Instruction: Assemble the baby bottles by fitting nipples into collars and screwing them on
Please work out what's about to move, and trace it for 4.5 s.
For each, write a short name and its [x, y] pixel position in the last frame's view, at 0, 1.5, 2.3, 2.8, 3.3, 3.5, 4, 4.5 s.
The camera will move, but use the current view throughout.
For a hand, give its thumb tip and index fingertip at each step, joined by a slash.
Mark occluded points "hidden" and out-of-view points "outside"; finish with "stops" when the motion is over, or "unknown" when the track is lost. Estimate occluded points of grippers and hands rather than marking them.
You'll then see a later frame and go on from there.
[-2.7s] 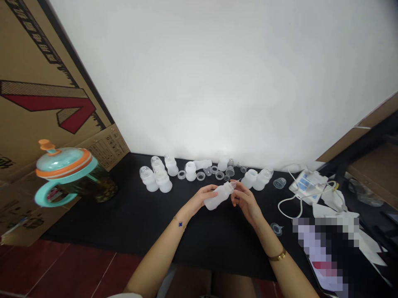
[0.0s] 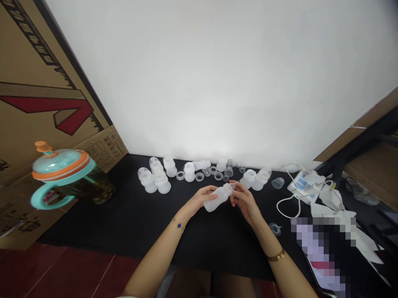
left hand: [219, 196]/[221, 191] [218, 195]/[221, 191] [218, 193]/[221, 191] [218, 193]/[221, 191] [218, 193]/[221, 191] [219, 194]/[221, 191] [221, 200]/[221, 192] [223, 203]/[220, 191]

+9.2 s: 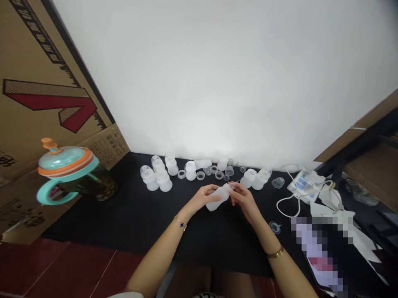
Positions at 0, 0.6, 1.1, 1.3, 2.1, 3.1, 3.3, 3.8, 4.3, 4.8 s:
bottle collar with nipple: [227, 189] [227, 189] [227, 190] [227, 189] [227, 189] [222, 181] [222, 179] stops
left hand: [222, 198]/[222, 191] [223, 199]/[222, 190] [224, 200]/[222, 191] [225, 201]/[222, 191] [224, 200]/[221, 191] [219, 186]/[218, 187] [219, 187]/[219, 189] stops
right hand: [230, 190]/[228, 184] [229, 190]/[228, 184] [229, 190]/[228, 185] [228, 190]/[228, 185] [228, 189]/[228, 184] [223, 192]/[221, 189] [224, 191]/[222, 189] [225, 192]/[223, 187] stops

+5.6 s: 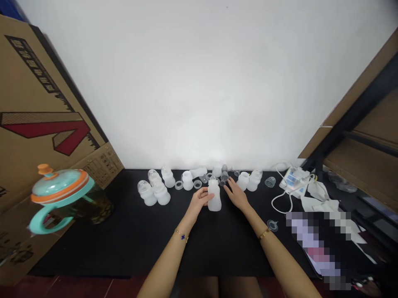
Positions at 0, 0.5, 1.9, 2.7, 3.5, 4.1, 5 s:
bottle collar with nipple: [213, 182] [214, 183] [211, 182] [215, 183] [216, 185] [222, 190] [223, 191]
clear bottle cap: [225, 176] [225, 177] [231, 184] [231, 186] [230, 185] [234, 183] [228, 185]
right hand: [225, 186]/[225, 179] [224, 185]/[226, 178] [235, 184]/[230, 183] [235, 185]/[230, 182] [234, 187]/[236, 183] [241, 182]/[240, 182] [232, 186]/[230, 183]

